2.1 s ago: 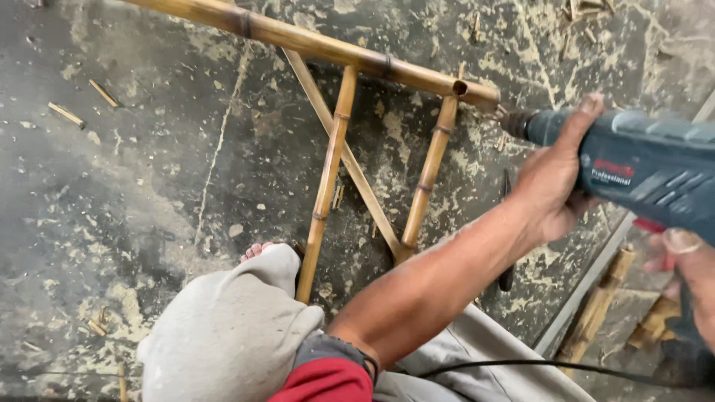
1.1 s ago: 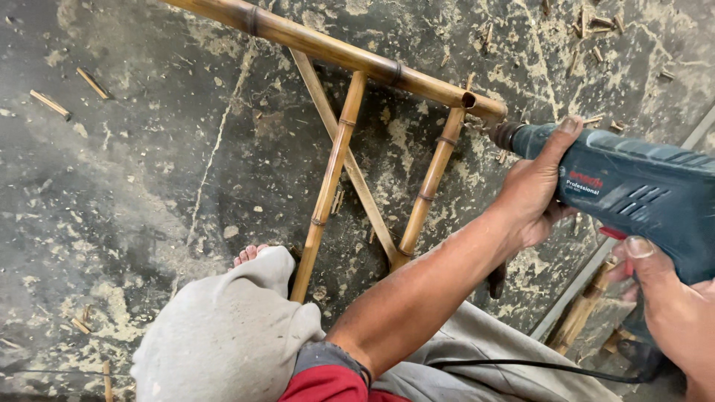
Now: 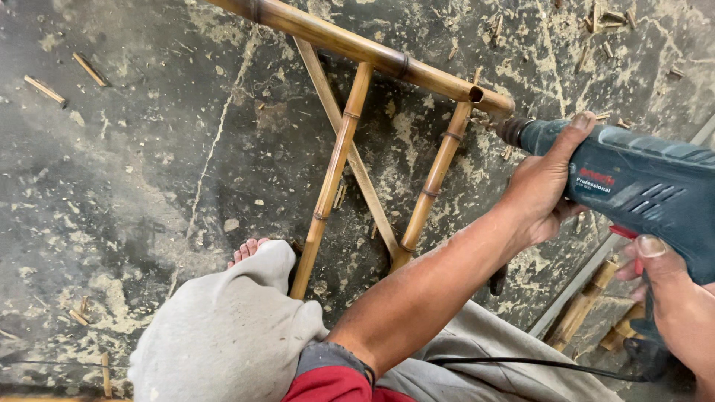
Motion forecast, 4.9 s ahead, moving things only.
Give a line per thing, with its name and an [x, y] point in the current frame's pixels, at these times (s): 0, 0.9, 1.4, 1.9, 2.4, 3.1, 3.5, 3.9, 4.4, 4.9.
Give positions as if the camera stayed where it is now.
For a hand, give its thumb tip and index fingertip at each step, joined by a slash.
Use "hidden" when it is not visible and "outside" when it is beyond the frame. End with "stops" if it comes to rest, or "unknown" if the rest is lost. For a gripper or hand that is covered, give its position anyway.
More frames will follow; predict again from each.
blue Bosch electric drill: [639, 182] [639, 140] [643, 131] [637, 135] [633, 139] [633, 137] [631, 143] [631, 143] [639, 222] [637, 215]
left hand: [588, 117]/[588, 148] [561, 91]/[580, 126] [559, 85]/[579, 133] [556, 85]/[574, 128] [557, 90]/[580, 131] [557, 88]/[584, 129] [560, 94]/[582, 136] [561, 97]/[580, 136] [516, 145]/[556, 167] [513, 139]/[551, 157]
right hand: [645, 238]/[623, 257] [663, 198]/[652, 214] [674, 193]/[677, 223] [661, 200]/[662, 227] [651, 197]/[650, 223] [657, 194]/[645, 213] [640, 202]/[641, 230] [657, 200]/[649, 231] [651, 278]/[626, 292] [649, 266]/[625, 281]

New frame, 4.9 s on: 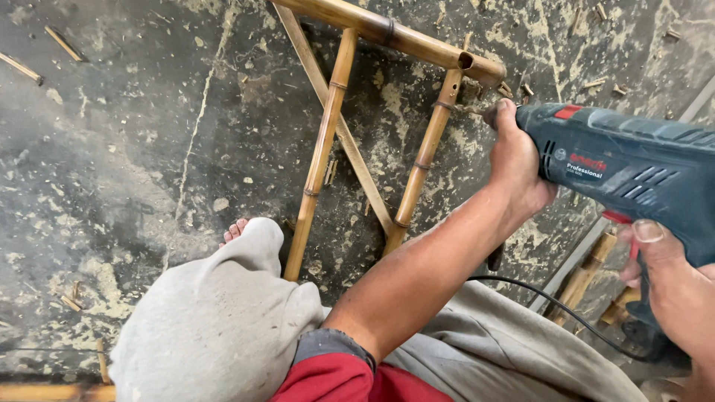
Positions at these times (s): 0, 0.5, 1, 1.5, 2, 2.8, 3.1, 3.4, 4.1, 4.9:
blue Bosch electric drill: [631, 168] [623, 161] [609, 142] [599, 127] [611, 127] [623, 136] [612, 134] [612, 134] [612, 121] [620, 183]
left hand: [502, 99]/[543, 115] [496, 97]/[538, 110] [526, 86]/[558, 101] [508, 75]/[540, 86] [521, 74]/[545, 96] [539, 80]/[563, 93] [525, 79]/[547, 96] [527, 77]/[537, 93] [522, 73]/[543, 92] [492, 133]/[542, 142]
right hand: [644, 219]/[621, 238] [637, 213]/[615, 236] [625, 204]/[617, 241] [622, 190]/[633, 244] [628, 191]/[632, 229] [638, 198]/[637, 235] [629, 196]/[631, 231] [629, 194]/[630, 231] [639, 178]/[624, 194] [650, 244]/[638, 247]

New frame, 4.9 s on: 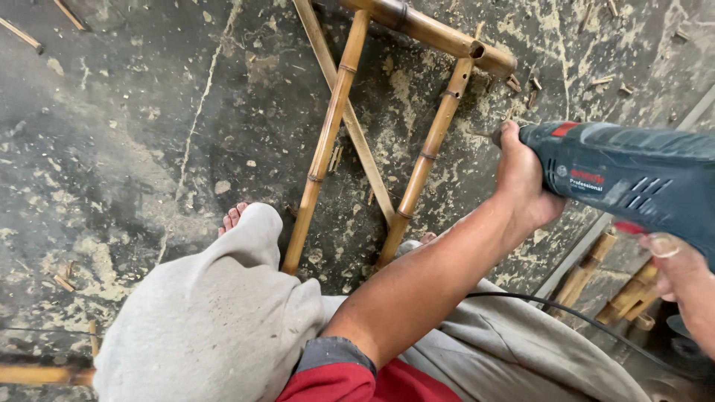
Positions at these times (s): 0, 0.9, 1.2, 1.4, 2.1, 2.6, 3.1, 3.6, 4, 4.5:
blue Bosch electric drill: [632, 175] [632, 162] [628, 161] [623, 159] [623, 158] [621, 174] [625, 162] [622, 160] [621, 154] [613, 141]
left hand: [506, 119]/[559, 128] [499, 101]/[548, 110] [495, 103]/[539, 114] [494, 105]/[533, 113] [492, 104]/[533, 114] [492, 122]/[538, 128] [495, 103]/[539, 115] [491, 103]/[543, 114] [533, 87]/[558, 105] [528, 77]/[547, 99]
right hand: [656, 239]/[644, 243] [652, 227]/[657, 264] [648, 226]/[648, 255] [641, 218]/[649, 260] [648, 225]/[642, 239] [660, 254]/[643, 251] [656, 224]/[646, 241] [654, 229]/[654, 260] [645, 215]/[633, 225] [635, 201]/[614, 201]

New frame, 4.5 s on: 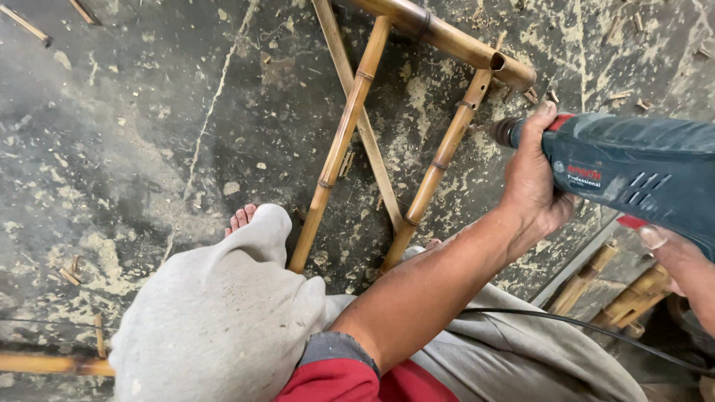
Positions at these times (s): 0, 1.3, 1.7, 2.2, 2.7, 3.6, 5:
blue Bosch electric drill: [629, 172] [630, 179] [642, 186] [625, 186] [595, 193] [622, 224] [613, 212]
left hand: [549, 104]/[566, 127] [556, 113]/[569, 132] [570, 120]/[584, 136] [559, 127]/[577, 142] [533, 125]/[551, 141] [503, 146]/[550, 169] [501, 139]/[552, 161]
right hand: [645, 231]/[623, 227] [644, 238]/[641, 255] [647, 240]/[643, 269] [637, 241]/[633, 242] [606, 237]/[647, 224] [638, 281]/[638, 271] [627, 258]/[627, 268]

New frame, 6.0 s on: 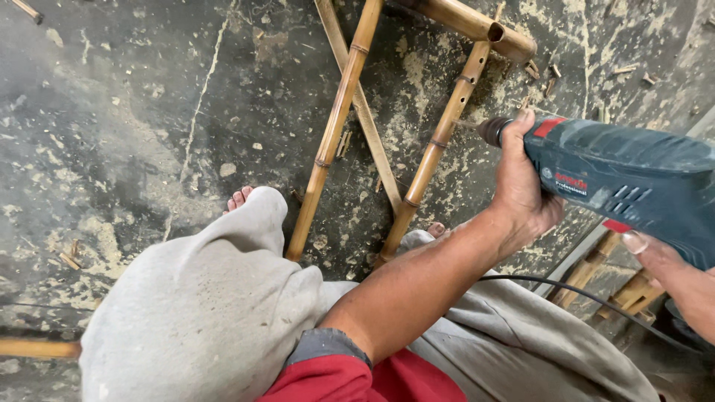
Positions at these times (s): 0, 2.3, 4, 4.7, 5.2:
blue Bosch electric drill: [612, 181] [620, 227] [596, 203] [614, 212] [610, 206]
left hand: [527, 112]/[559, 125] [502, 145]/[555, 164] [506, 141]/[553, 158] [525, 143]/[563, 156] [519, 141]/[560, 154]

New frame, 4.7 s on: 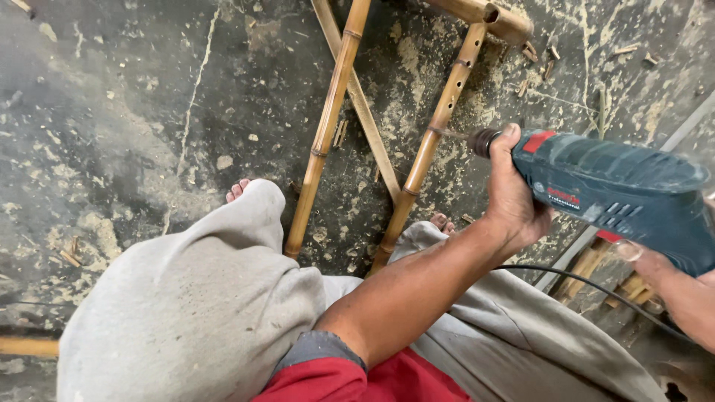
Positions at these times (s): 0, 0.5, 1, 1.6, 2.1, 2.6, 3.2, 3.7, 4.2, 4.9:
blue Bosch electric drill: [608, 192] [602, 186] [594, 185] [573, 177] [577, 164] [646, 82] [569, 23] [556, 14] [552, 11] outside
left hand: [513, 123]/[552, 135] [507, 122]/[549, 132] [496, 125]/[541, 133] [481, 124]/[521, 130] [490, 120]/[534, 129] outside outside outside outside outside
right hand: [633, 244]/[676, 279] [623, 239]/[666, 272] [620, 237]/[656, 182] [594, 224]/[624, 179] [600, 213]/[628, 176] unknown

